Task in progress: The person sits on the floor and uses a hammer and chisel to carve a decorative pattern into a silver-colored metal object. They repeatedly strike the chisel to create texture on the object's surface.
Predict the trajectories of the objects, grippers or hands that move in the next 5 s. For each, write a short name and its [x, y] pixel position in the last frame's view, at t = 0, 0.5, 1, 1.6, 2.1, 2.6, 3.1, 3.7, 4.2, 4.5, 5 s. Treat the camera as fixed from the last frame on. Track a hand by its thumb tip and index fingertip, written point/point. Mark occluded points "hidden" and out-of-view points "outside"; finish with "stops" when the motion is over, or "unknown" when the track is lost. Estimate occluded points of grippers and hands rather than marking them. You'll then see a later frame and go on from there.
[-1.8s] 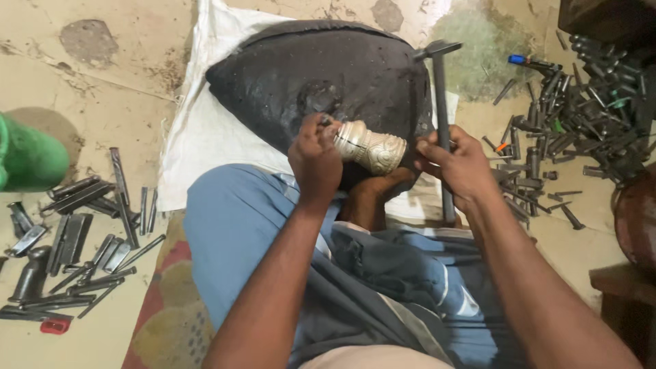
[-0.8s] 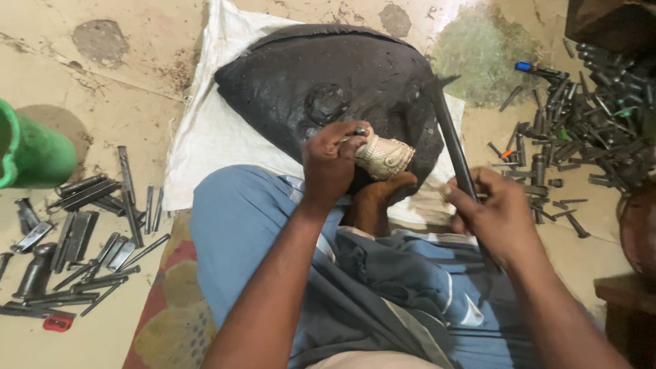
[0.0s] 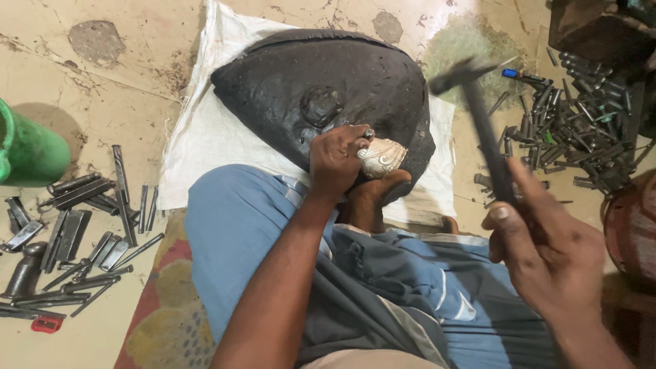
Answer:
black-handled hammer: [498, 169] [439, 184] [479, 168] [470, 167] [484, 166] [488, 158] [468, 152] [468, 166] [418, 136] [418, 139] [415, 150]
small steel chisel: [366, 137] [370, 136] [368, 130] [368, 135] [369, 126] [370, 129] [369, 130] [361, 120] [314, 136] [311, 134] [314, 130]
left hand: [366, 139]/[367, 130] [362, 140]/[372, 133] [366, 134]/[367, 126] [364, 136]/[362, 130] [364, 129]/[368, 121] [367, 129]/[373, 119] [364, 131]/[359, 127] [351, 121]/[350, 118] [320, 137]/[323, 132] [320, 136]/[322, 132] [325, 131]/[328, 124]
right hand: [496, 211]/[511, 165] [445, 216]/[442, 193] [482, 192]/[492, 154] [468, 192]/[475, 161] [487, 195]/[497, 160] [494, 188]/[503, 155] [467, 178]/[471, 135] [473, 191]/[476, 160] [401, 154]/[402, 151] [401, 165]/[404, 154] [402, 174]/[406, 157]

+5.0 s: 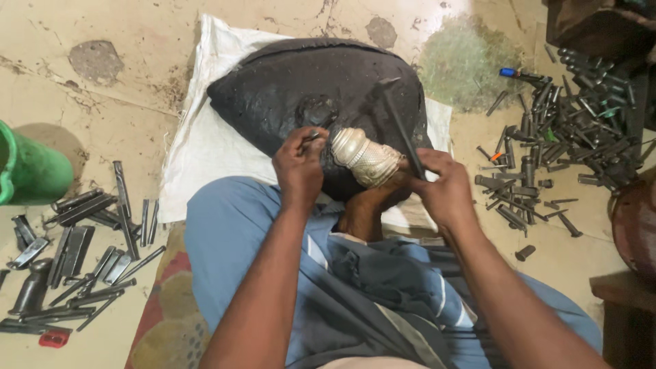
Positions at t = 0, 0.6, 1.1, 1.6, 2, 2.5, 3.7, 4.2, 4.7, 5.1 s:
black-handled hammer: [412, 154] [462, 188] [456, 191] [468, 179] [492, 168] [428, 186] [538, 149] [434, 181] [488, 156] [450, 177]
small steel chisel: [311, 138] [363, 134] stops
left hand: [321, 139]/[323, 132] [360, 139]/[365, 132] [361, 139]/[363, 131] [353, 143]/[359, 136] [357, 143]/[363, 133] stops
right hand: [400, 179]/[403, 161] [463, 218]/[467, 186] [460, 206]/[464, 174] [466, 208]/[477, 181] [489, 207]/[503, 178] [453, 213]/[457, 187] [509, 185]/[528, 152] [450, 209]/[458, 192] [493, 189]/[508, 159] [457, 199]/[463, 172]

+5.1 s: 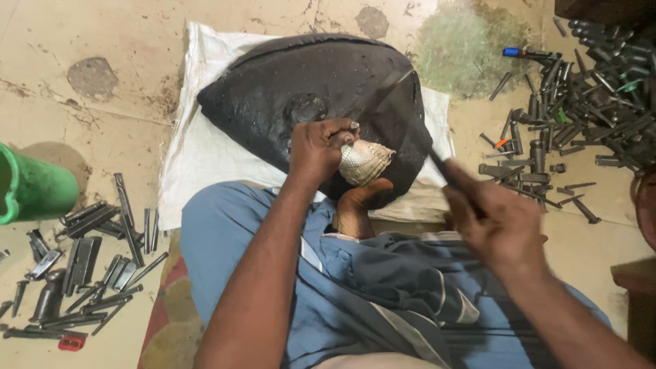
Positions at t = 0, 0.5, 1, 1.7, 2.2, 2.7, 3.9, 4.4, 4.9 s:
black-handled hammer: [443, 169] [462, 156] [533, 117] [467, 147] [413, 136] [412, 140] [407, 178] [475, 171] [453, 167]
small steel chisel: [353, 129] [354, 119] [355, 124] [335, 109] [328, 115] [315, 141] [352, 136] [353, 139] [346, 131]
left hand: [350, 135]/[354, 125] [349, 126]/[355, 120] [351, 131]/[357, 124] [338, 120]/[342, 113] [328, 123]/[329, 113] [320, 145]/[322, 135] [350, 142]/[351, 133] [343, 148]/[341, 145] [347, 136]/[342, 129]
right hand: [451, 191]/[456, 163] [467, 190]/[477, 159] [517, 158]/[534, 123] [467, 178]/[476, 146] [392, 149]/[400, 147] [396, 164]/[401, 156] [429, 222]/[418, 182] [474, 195]/[487, 153] [459, 190]/[466, 152]

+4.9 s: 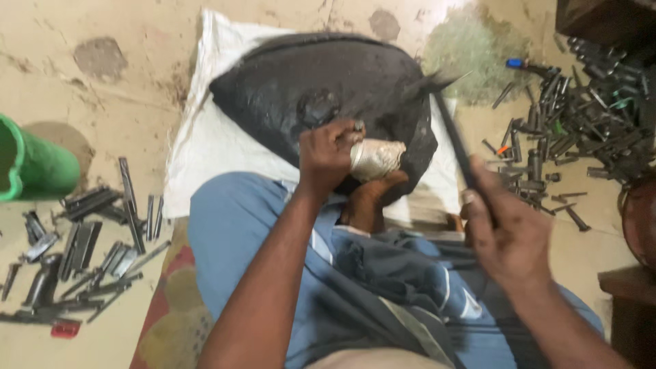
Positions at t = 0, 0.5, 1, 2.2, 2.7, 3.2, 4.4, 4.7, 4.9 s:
black-handled hammer: [464, 167] [480, 162] [445, 178] [530, 127] [456, 155] [418, 132] [476, 192] [472, 178] [484, 157]
small steel chisel: [358, 128] [362, 129] [364, 133] [365, 130] [354, 121] [312, 139] [358, 128] stops
left hand: [358, 133]/[354, 126] [356, 135]/[362, 126] [358, 137]/[360, 128] [359, 134]/[363, 123] [351, 128]/[353, 119] [318, 141]/[320, 138] [355, 131]/[354, 123] [356, 129]/[357, 119] [359, 132]/[357, 126]
right hand: [469, 190]/[478, 154] [481, 191]/[487, 155] [463, 188]/[460, 154] [503, 163]/[517, 120] [461, 182]/[468, 146] [402, 148]/[402, 139] [472, 214]/[467, 203] [474, 207]/[480, 170] [481, 188]/[491, 147]

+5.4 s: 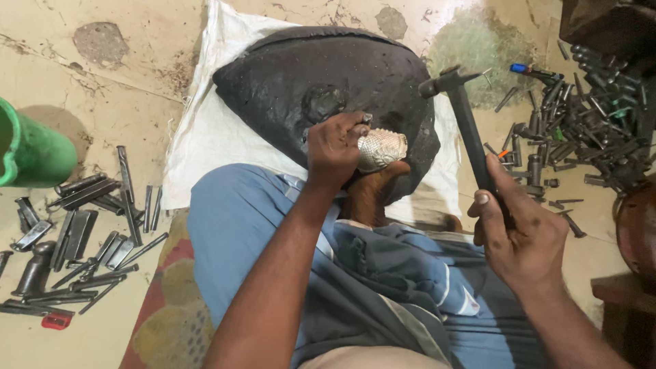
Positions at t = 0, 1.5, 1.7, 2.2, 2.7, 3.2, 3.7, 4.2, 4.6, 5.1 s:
black-handled hammer: [481, 169] [513, 138] [449, 162] [462, 127] [416, 131] [413, 129] [430, 142] [521, 177] [476, 176] [444, 188]
small steel chisel: [366, 120] [366, 118] [368, 118] [364, 114] [339, 143] [334, 151] [361, 139] stops
engraved silver metal ornament: [378, 149] [378, 149] [378, 149] [378, 149] [370, 156] [366, 155] [373, 155] stops
left hand: [360, 124]/[364, 114] [364, 123]/[367, 112] [367, 122]/[364, 117] [361, 117]/[360, 110] [344, 147]/[346, 137] [342, 159]/[344, 148] [363, 142]/[359, 136] stops
right hand: [485, 197]/[495, 158] [512, 164]/[523, 124] [451, 183]/[446, 172] [441, 151]/[449, 146] [397, 159]/[406, 145] [402, 158]/[410, 144] [417, 166]/[431, 157] [504, 200]/[528, 164] [476, 200]/[485, 154] [456, 218]/[448, 169]

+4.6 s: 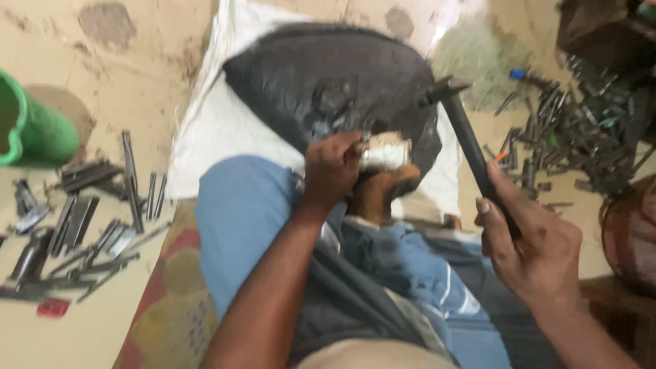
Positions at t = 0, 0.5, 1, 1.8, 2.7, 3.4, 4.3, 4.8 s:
black-handled hammer: [482, 176] [449, 187] [504, 166] [494, 158] [502, 143] [437, 147] [477, 189] [521, 168]
small steel chisel: [364, 139] [367, 140] [363, 134] [364, 129] [313, 124] [329, 121] [376, 133] [376, 134]
left hand: [366, 142]/[362, 135] [369, 142]/[366, 138] [364, 137]/[361, 130] [366, 136]/[361, 129] [323, 129]/[321, 126] [336, 123]/[339, 118] [374, 136]/[374, 122] [371, 137]/[373, 124]
right hand: [480, 199]/[491, 155] [459, 217]/[454, 169] [506, 198]/[518, 157] [493, 184]/[498, 147] [470, 170]/[476, 149] [419, 161]/[420, 156] [478, 215]/[481, 186] [525, 207]/[540, 162]

